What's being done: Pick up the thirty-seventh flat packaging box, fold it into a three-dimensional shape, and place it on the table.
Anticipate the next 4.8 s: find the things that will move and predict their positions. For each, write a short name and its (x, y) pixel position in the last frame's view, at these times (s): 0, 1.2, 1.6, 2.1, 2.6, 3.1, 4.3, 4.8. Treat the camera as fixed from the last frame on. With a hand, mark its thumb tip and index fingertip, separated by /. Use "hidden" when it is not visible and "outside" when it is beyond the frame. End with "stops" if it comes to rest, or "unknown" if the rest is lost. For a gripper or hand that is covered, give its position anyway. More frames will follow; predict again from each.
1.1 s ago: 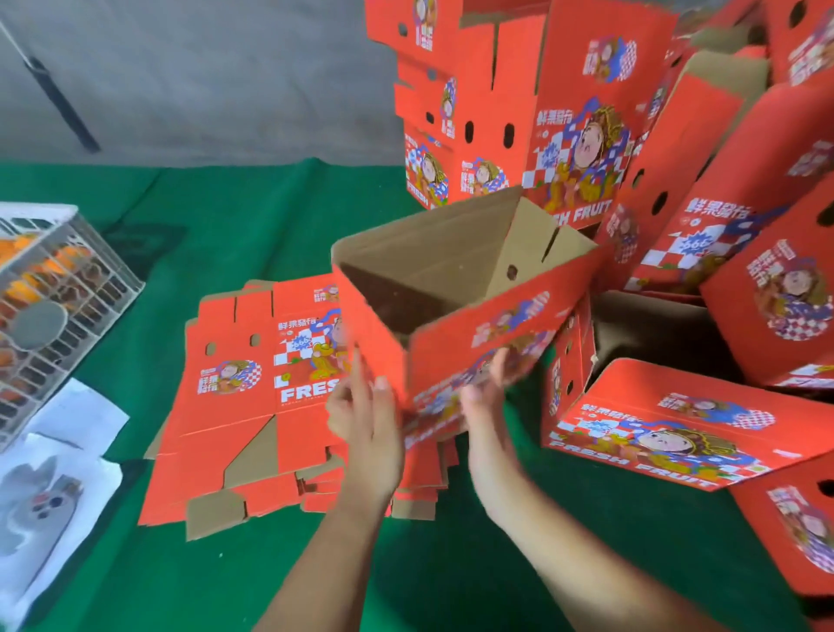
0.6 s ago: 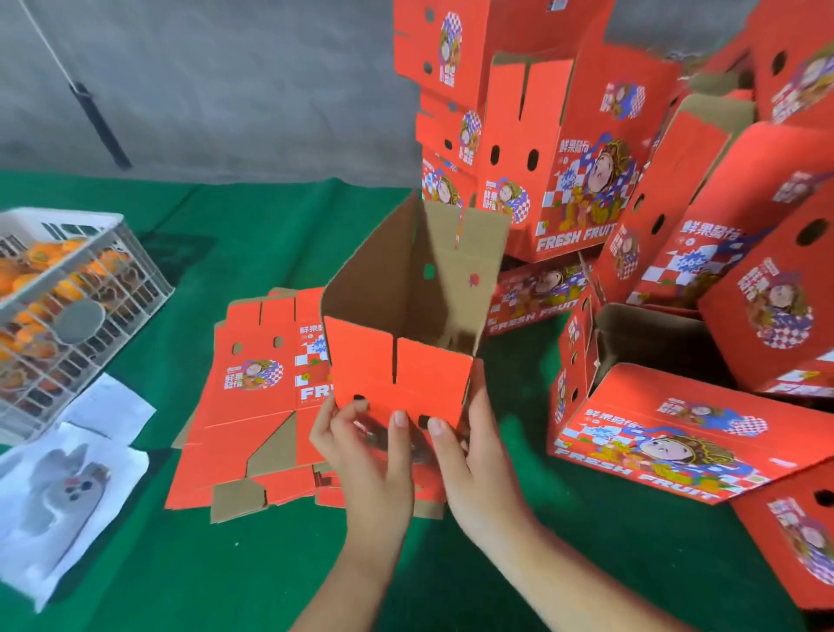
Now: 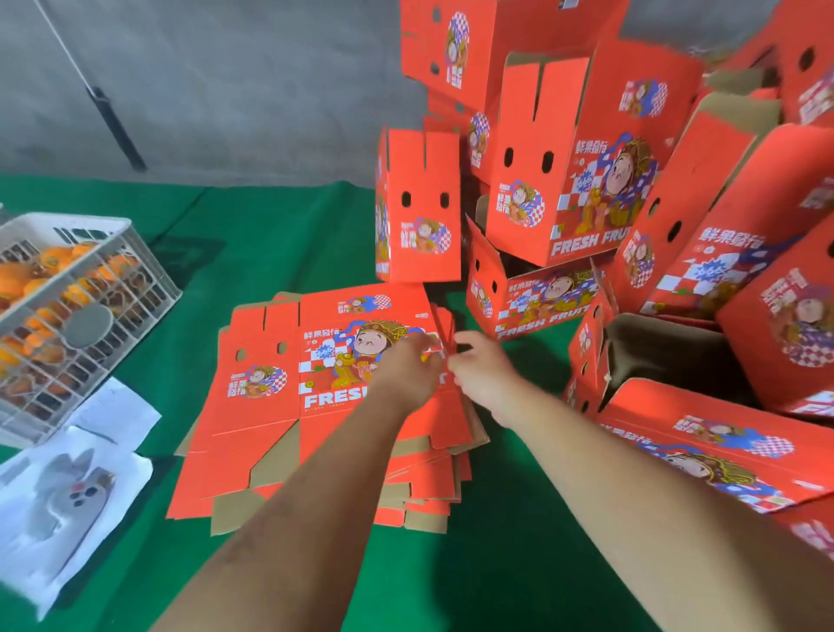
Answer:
red cardboard fruit box: (326, 381) (445, 331) (553, 362) (566, 405) (503, 428) (483, 464) (604, 542) (604, 534)
left hand: (433, 364)/(431, 347) (577, 364)/(563, 325) (518, 283)/(447, 167) (524, 324)/(514, 313) (348, 355)/(359, 379) (342, 430)/(357, 434) (522, 530)/(503, 465) (522, 511)/(530, 447)
right hand: (452, 366)/(445, 348) (553, 305)/(559, 292) (701, 279)/(676, 258) (669, 316)/(659, 282) (751, 399)/(795, 365) (735, 419)/(708, 387) (796, 545)/(762, 563) (651, 529)/(665, 436)

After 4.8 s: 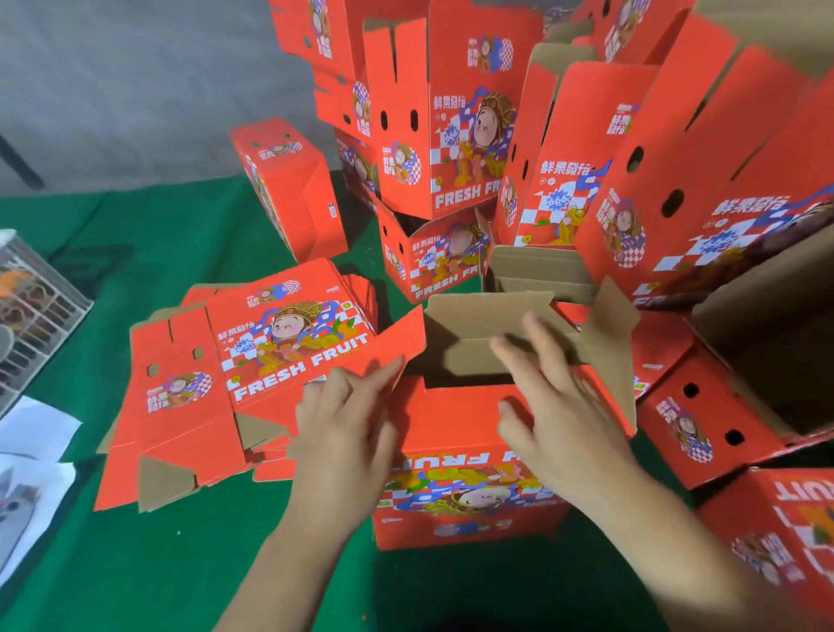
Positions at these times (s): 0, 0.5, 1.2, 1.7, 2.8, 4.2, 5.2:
red cardboard fruit box: (476, 424) (471, 426) (464, 430) (461, 421) (468, 454) (302, 294) (442, 279)
left hand: (392, 410)/(391, 356) (391, 366)/(427, 334) (390, 406)/(425, 321) (382, 331)/(402, 309) (389, 402)/(367, 389) (210, 337)/(131, 334) (411, 363)/(411, 353)
right hand: (503, 407)/(503, 330) (466, 420)/(496, 319) (468, 437)/(477, 352) (535, 408)/(533, 393) (494, 397)/(528, 339) (407, 360)/(425, 306) (449, 366)/(477, 362)

